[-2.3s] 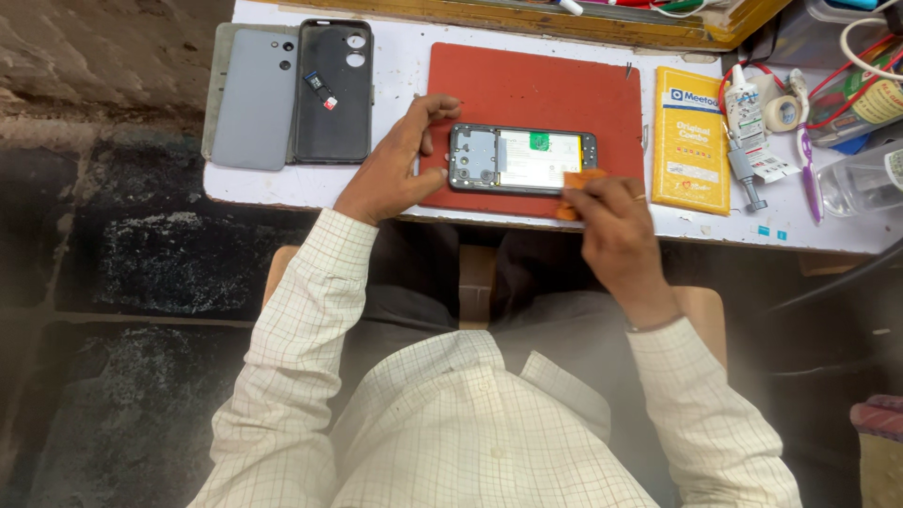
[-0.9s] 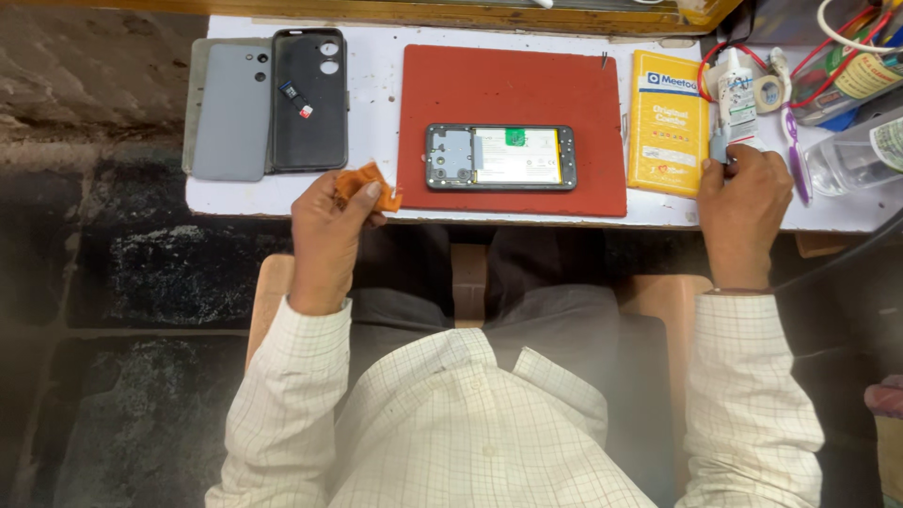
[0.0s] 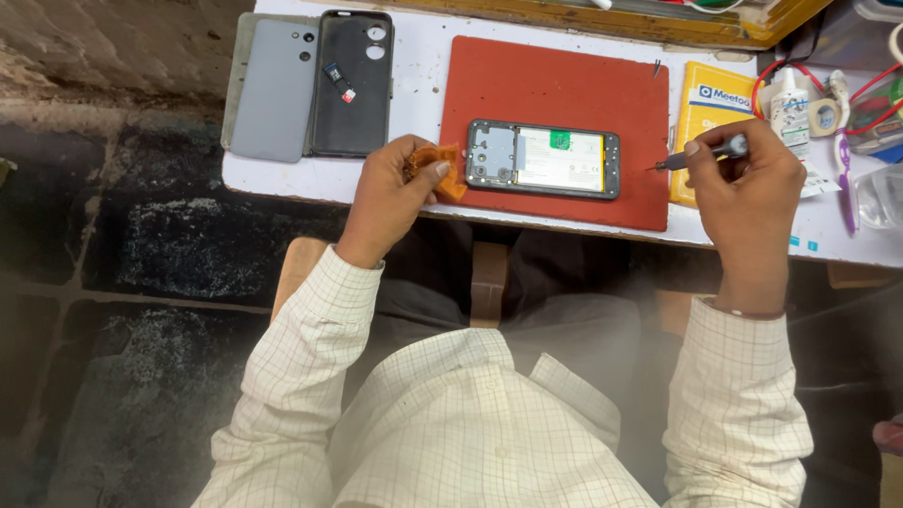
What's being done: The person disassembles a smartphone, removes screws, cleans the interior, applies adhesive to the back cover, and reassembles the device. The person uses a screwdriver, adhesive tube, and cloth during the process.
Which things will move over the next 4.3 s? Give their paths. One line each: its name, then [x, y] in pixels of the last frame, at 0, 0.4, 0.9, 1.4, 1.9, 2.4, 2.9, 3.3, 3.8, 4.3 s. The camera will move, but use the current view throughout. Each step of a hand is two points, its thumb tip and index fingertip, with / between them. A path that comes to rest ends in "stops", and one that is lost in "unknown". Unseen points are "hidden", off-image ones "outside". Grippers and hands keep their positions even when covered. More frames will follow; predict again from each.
orange cloth: [440, 169] [248, 122] [252, 117] [219, 80] [428, 92] [389, 77] [449, 52] [446, 138] [481, 208] [476, 208]
grey precision screwdriver: [705, 154] [645, 157] [580, 153] [579, 158] [587, 98] [628, 53] [683, 52] [607, 183] [563, 208] [565, 221]
grey phone back cover: [274, 89] [274, 89] [276, 79] [278, 84] [449, 36] [536, 86] stops
left hand: [444, 165]/[445, 167] [305, 115]/[246, 118] [318, 125]/[241, 119] [265, 86]/[245, 88] [468, 67]/[447, 82] [392, 85]/[393, 76] [457, 43]/[454, 52] [451, 135]/[452, 136] [470, 218]/[471, 210] [444, 213]/[459, 206]
right hand: [690, 142]/[701, 143] [605, 149]/[630, 143] [541, 200]/[553, 133] [541, 200]/[556, 146] [547, 76]/[538, 52] [592, 75]/[590, 56] [728, 19]/[652, 47] [579, 187]/[573, 166] [524, 209]/[541, 175] [519, 212]/[551, 186]

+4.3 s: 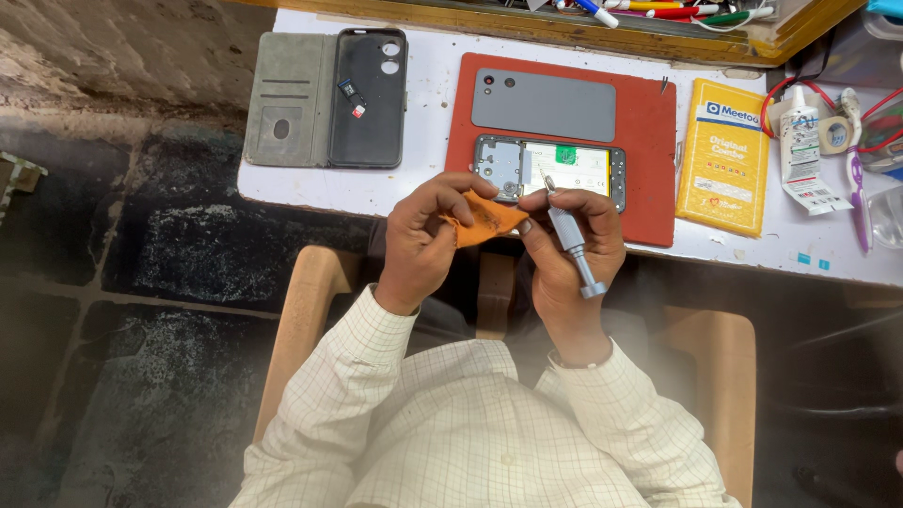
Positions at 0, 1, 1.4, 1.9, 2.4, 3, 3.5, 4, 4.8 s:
orange cloth: [484, 219] [491, 204] [477, 170] [459, 182] [457, 183] [486, 184] [500, 188] [485, 179] [483, 82]
grey precision screwdriver: [570, 236] [562, 222] [567, 215] [546, 210] [542, 205] [586, 206] [569, 211] [570, 210] [539, 63]
left hand: [452, 222]/[467, 217] [484, 209]/[485, 195] [477, 174]/[480, 169] [488, 180]/[484, 172] [488, 180]/[484, 171] [499, 174]/[496, 169] [515, 180]/[508, 174] [510, 179]/[504, 174] [490, 64]/[483, 67]
right hand: [526, 223]/[558, 199] [553, 214]/[539, 193] [537, 208]/[543, 196] [515, 207]/[523, 186] [514, 201]/[520, 183] [548, 198]/[554, 181] [539, 206]/[546, 190] [538, 206]/[545, 189] [516, 76]/[512, 65]

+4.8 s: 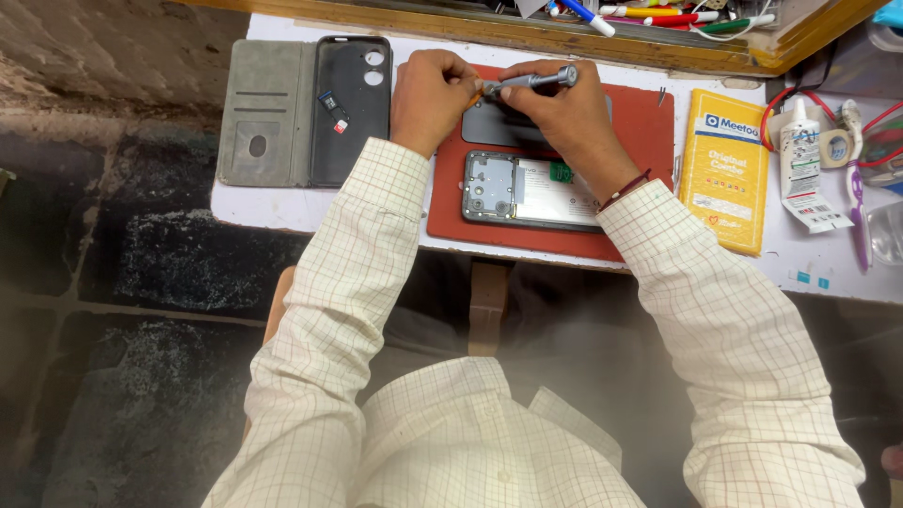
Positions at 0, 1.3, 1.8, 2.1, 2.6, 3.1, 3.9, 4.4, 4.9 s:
orange cloth: [473, 96] [498, 102] [496, 104] [393, 58] [322, 71] [302, 66] stops
grey precision screwdriver: [531, 80] [569, 80] [562, 86] [655, 83] [706, 156] stops
white adhesive tube: [803, 164] [803, 164] [803, 164] [803, 164] [803, 164] [817, 172] [586, 354] [578, 360] [585, 343]
small white tube cap: [799, 107] [799, 107] [799, 107] [799, 107] [799, 107] [783, 114] [485, 324] [499, 329] [509, 314]
left hand: [480, 77]/[472, 80] [506, 87]/[500, 85] [506, 86]/[501, 85] [426, 30]/[420, 29] [306, 51]/[297, 65] [298, 115]/[302, 94] [484, 311]/[490, 289] [504, 317]/[496, 319] [516, 287]/[502, 296]
right hand: [507, 92]/[503, 80] [533, 91]/[531, 80] [533, 92]/[531, 85] [624, 73]/[647, 105] [768, 158]/[804, 149] [797, 194]/[834, 173] [628, 341]/[583, 291] [585, 366]/[604, 302] [584, 332]/[597, 301]

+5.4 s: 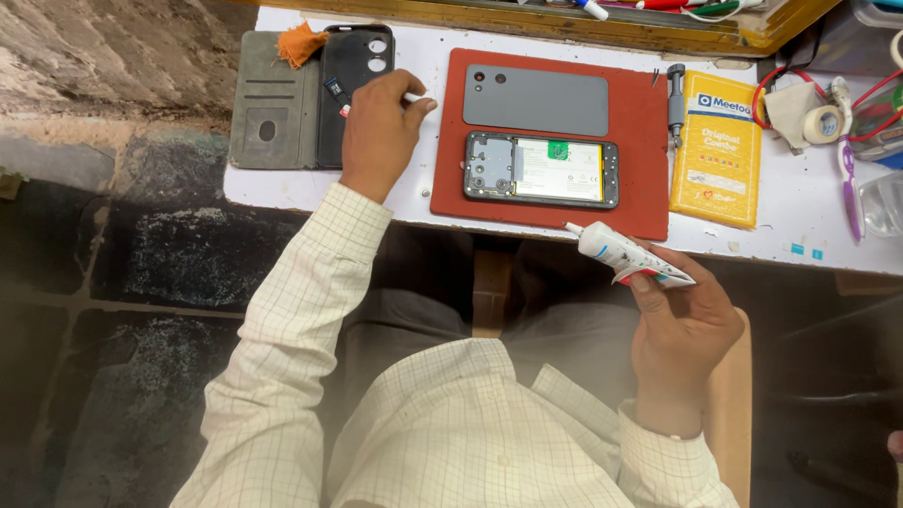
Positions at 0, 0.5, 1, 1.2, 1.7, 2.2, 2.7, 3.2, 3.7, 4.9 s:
white adhesive tube: [629, 255] [630, 239] [551, 165] [537, 161] [532, 158] [534, 158] [551, 157] [574, 158] [598, 161] [656, 173]
left hand: [433, 97]/[416, 91] [499, 222]/[470, 129] [505, 217]/[480, 117] [508, 219]/[487, 116] stops
right hand: [633, 278]/[658, 251] [632, 257]/[659, 233] [557, 179]/[579, 161] [547, 178]/[569, 160] [542, 177]/[562, 159] [543, 176]/[560, 157] [552, 176]/[572, 159] [566, 176]/[585, 161] [584, 180]/[605, 166] [626, 187]/[650, 174]

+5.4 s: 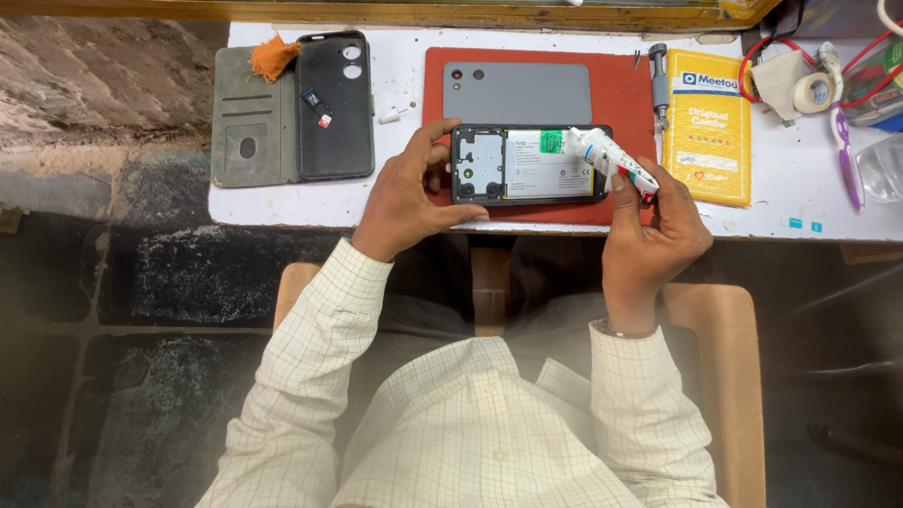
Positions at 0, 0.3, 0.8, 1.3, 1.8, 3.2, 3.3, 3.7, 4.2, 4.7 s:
white adhesive tube: [615, 161] [625, 161] [640, 165] [653, 171] [650, 185] [651, 217] [652, 217] [655, 222] [652, 219] [650, 233]
right hand: [617, 173]/[644, 160] [628, 174]/[654, 160] [643, 177]/[667, 163] [656, 181]/[679, 169] [654, 194]/[678, 181] [655, 226]/[675, 214] [655, 228]/[676, 216] [656, 231]/[677, 219] [655, 230]/[675, 218] [652, 243]/[672, 231]

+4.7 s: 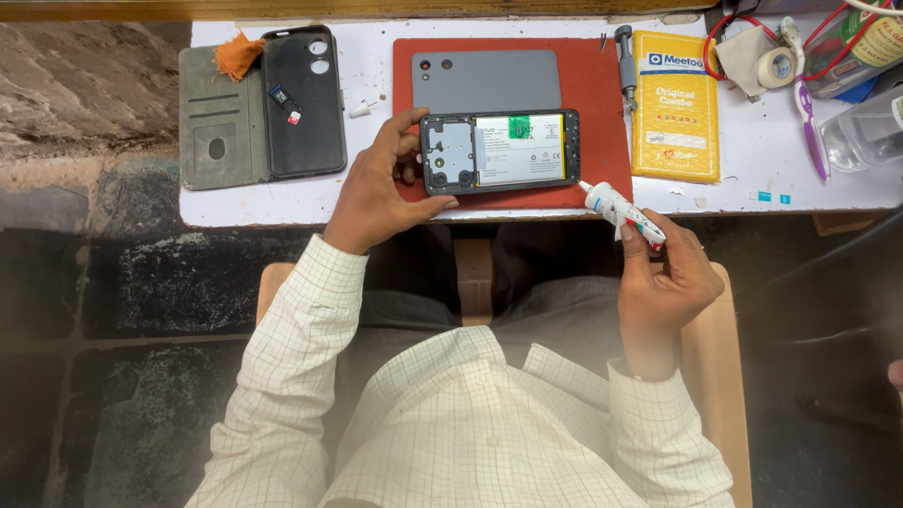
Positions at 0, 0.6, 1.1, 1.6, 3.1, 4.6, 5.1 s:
white adhesive tube: [622, 214] [603, 218] [582, 220] [562, 219] [508, 219] [471, 208] [472, 196]
right hand: [625, 225]/[644, 212] [605, 228]/[620, 213] [586, 230]/[600, 214] [565, 231]/[579, 212] [512, 234]/[521, 208] [482, 220]/[490, 197] [482, 207]/[487, 185]

